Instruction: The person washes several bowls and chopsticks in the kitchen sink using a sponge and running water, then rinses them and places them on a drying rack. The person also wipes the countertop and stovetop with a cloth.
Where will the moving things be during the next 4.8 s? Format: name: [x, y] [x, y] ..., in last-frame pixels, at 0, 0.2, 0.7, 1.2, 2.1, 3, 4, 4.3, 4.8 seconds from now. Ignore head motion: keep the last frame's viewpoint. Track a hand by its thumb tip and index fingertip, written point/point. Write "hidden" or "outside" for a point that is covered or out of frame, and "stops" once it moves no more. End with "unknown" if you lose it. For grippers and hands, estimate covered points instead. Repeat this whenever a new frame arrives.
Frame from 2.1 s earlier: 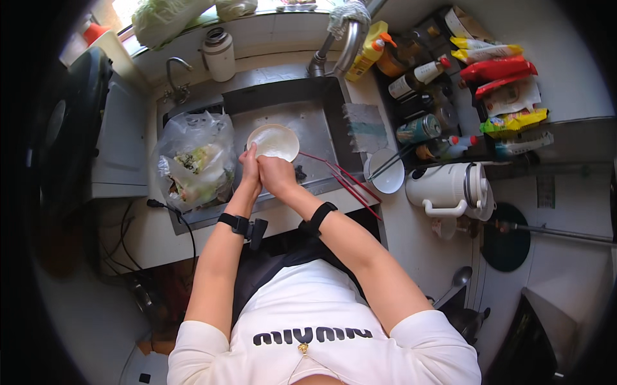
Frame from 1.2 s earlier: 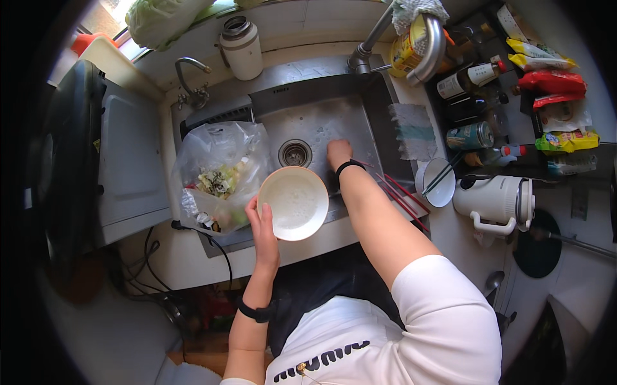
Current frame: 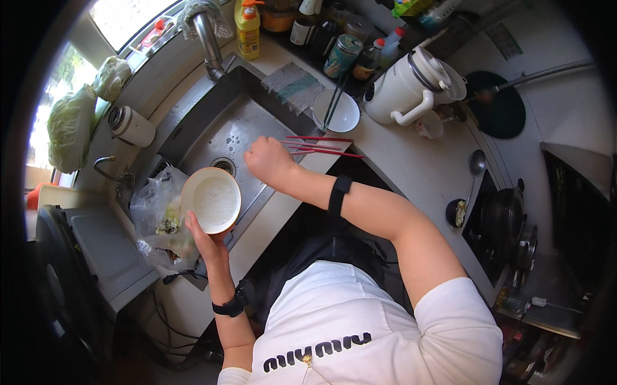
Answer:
cream bowl with orange rim: [211, 200] [219, 199] [232, 192] [243, 174] [243, 135] [228, 120] [321, 114] [335, 103] [335, 103]
white bowl: [335, 111] [335, 111] [335, 111] [329, 112] [299, 120] [267, 124] [296, 79] [269, 103] [221, 151]
dark green chopsticks: [335, 101] [335, 101] [335, 101] [346, 88] hidden [305, 147] [344, 116] [325, 130] [249, 134]
left hand: [189, 212]/[192, 204] [195, 209]/[198, 201] [206, 202]/[210, 196] [216, 185]/[219, 179] [234, 145]/[218, 147] [227, 136]/[198, 127] [319, 116]/[313, 115] [247, 117]/[249, 117] [203, 160]/[208, 160]
right hand: [257, 162]/[258, 160] [284, 150]/[286, 147] [304, 126]/[305, 124] [345, 107]/[351, 97] [322, 116]/[321, 109] [286, 127]/[281, 130] [319, 89]/[315, 88] [291, 102]/[290, 102] [241, 145]/[237, 144]

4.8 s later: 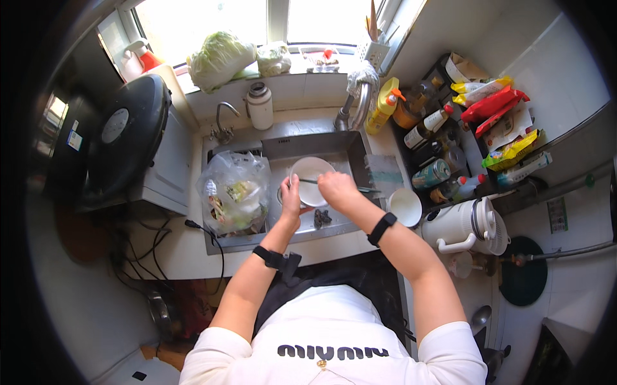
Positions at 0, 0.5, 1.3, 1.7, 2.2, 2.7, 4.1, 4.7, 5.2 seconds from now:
white bowl: [311, 181] [319, 188] [319, 188] [317, 190] [317, 191] [319, 193] [323, 191] [321, 191] [315, 187]
dark green chopsticks: [337, 186] [350, 195] [351, 200] [348, 201] [345, 203] [349, 186] hidden [353, 178] [338, 182]
left hand: [295, 176]/[295, 178] [296, 184]/[300, 187] [296, 183]/[302, 188] [294, 185]/[299, 190] [295, 185]/[301, 191] [301, 185]/[303, 189] [300, 184]/[307, 189] [300, 183]/[308, 189] [295, 181]/[302, 187]
right hand: [326, 189]/[324, 185] [303, 194]/[307, 195] [305, 200]/[307, 201] [299, 199]/[301, 202] [304, 204]/[303, 202] [321, 202]/[322, 201] [312, 197]/[315, 197] [331, 205]/[327, 197] [323, 191]/[330, 189]

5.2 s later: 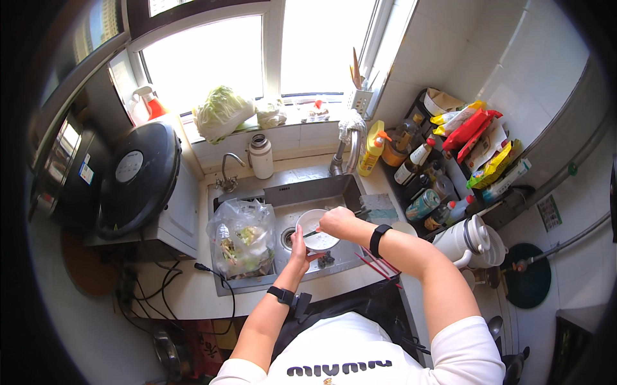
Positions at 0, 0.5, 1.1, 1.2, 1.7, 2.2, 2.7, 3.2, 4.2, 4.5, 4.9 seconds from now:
white bowl: [317, 229] [315, 228] [309, 227] [303, 225] [299, 223] [299, 224] [301, 216] [304, 214] [314, 221] [316, 225] [316, 227]
dark green chopsticks: [337, 222] [346, 233] [320, 241] [336, 257] [337, 246] [337, 235] [312, 242] [307, 247] [319, 228] [343, 225] [334, 232]
left hand: [298, 224]/[305, 230] [297, 223]/[302, 228] [289, 221]/[293, 228] [285, 219]/[291, 225] [284, 217]/[287, 222] [282, 215]/[279, 224] [283, 209]/[280, 217] [284, 207]/[282, 215] [295, 211]/[297, 217] [297, 217]/[302, 221] [298, 220]/[303, 225]
right hand: [324, 231]/[331, 229] [317, 238]/[320, 237] [306, 243]/[306, 243] [307, 248]/[307, 248] [304, 241]/[306, 241] [304, 245]/[307, 243] [301, 237]/[305, 236] [296, 235]/[300, 235] [307, 234]/[303, 232] [307, 232]/[310, 229] [313, 237]/[310, 233]

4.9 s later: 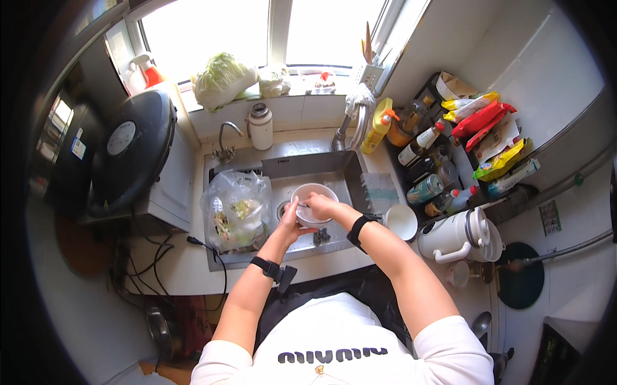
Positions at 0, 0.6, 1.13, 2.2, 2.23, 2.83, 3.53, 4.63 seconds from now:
white bowl: [314, 203] [313, 201] [312, 201] [308, 199] [309, 199] [306, 195] [311, 199] [301, 198]
dark green chopsticks: [333, 209] [322, 208] [315, 213] [346, 200] [347, 200] [317, 206] [345, 202] [340, 202]
left hand: [296, 195]/[300, 200] [296, 191]/[297, 197] [295, 193]/[297, 199] [290, 189]/[292, 195] [292, 190]/[293, 196] [290, 186]/[295, 191] [292, 190]/[293, 196] [285, 189]/[283, 199]

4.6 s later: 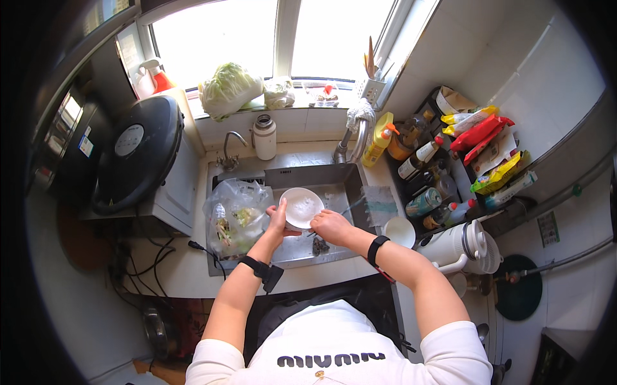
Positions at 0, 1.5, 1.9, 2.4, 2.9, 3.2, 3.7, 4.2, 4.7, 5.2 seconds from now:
white bowl: [302, 208] [307, 208] [312, 212] [311, 214] [313, 216] [315, 218] [316, 214] [309, 212] [308, 205] [305, 201]
dark green chopsticks: [339, 214] [319, 224] [316, 224] [333, 222] [337, 219] [339, 207] [346, 211] [355, 204] [341, 243] [335, 237]
left hand: [286, 199]/[284, 208] [290, 198]/[290, 205] [295, 201]/[293, 209] [295, 204]/[293, 212] [298, 207]/[297, 215] [299, 209]/[299, 215] [300, 206]/[304, 213] [296, 206]/[294, 212] [309, 218]/[293, 211] [308, 215]/[294, 210]
right hand: [306, 231]/[310, 230] [316, 227]/[314, 228] [306, 228]/[311, 230] [311, 233]/[311, 231] [316, 233]/[317, 232] [324, 229]/[325, 227] [313, 220]/[311, 216] [318, 218]/[324, 209] [323, 216]/[322, 221] [317, 213]/[318, 221]

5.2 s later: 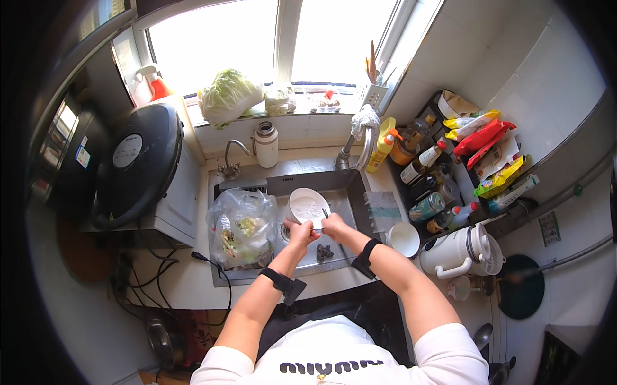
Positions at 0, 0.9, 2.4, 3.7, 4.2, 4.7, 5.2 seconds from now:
white bowl: [308, 209] [314, 221] [326, 217] [325, 221] [324, 219] [324, 218] [317, 212]
dark green chopsticks: [339, 244] [342, 222] [352, 171] [341, 202] [337, 205] [337, 204] [371, 186]
left hand: [313, 223]/[298, 218] [311, 233]/[312, 232] [325, 225]/[311, 225] [325, 229]/[307, 229] [325, 227]/[307, 227] [324, 226]/[307, 226] [318, 223]/[300, 212]
right hand: [321, 221]/[322, 229] [328, 218]/[336, 218] [357, 168]/[356, 170] [348, 184]/[340, 187] [330, 194]/[328, 201] [332, 190]/[328, 198] [373, 175]/[360, 181]

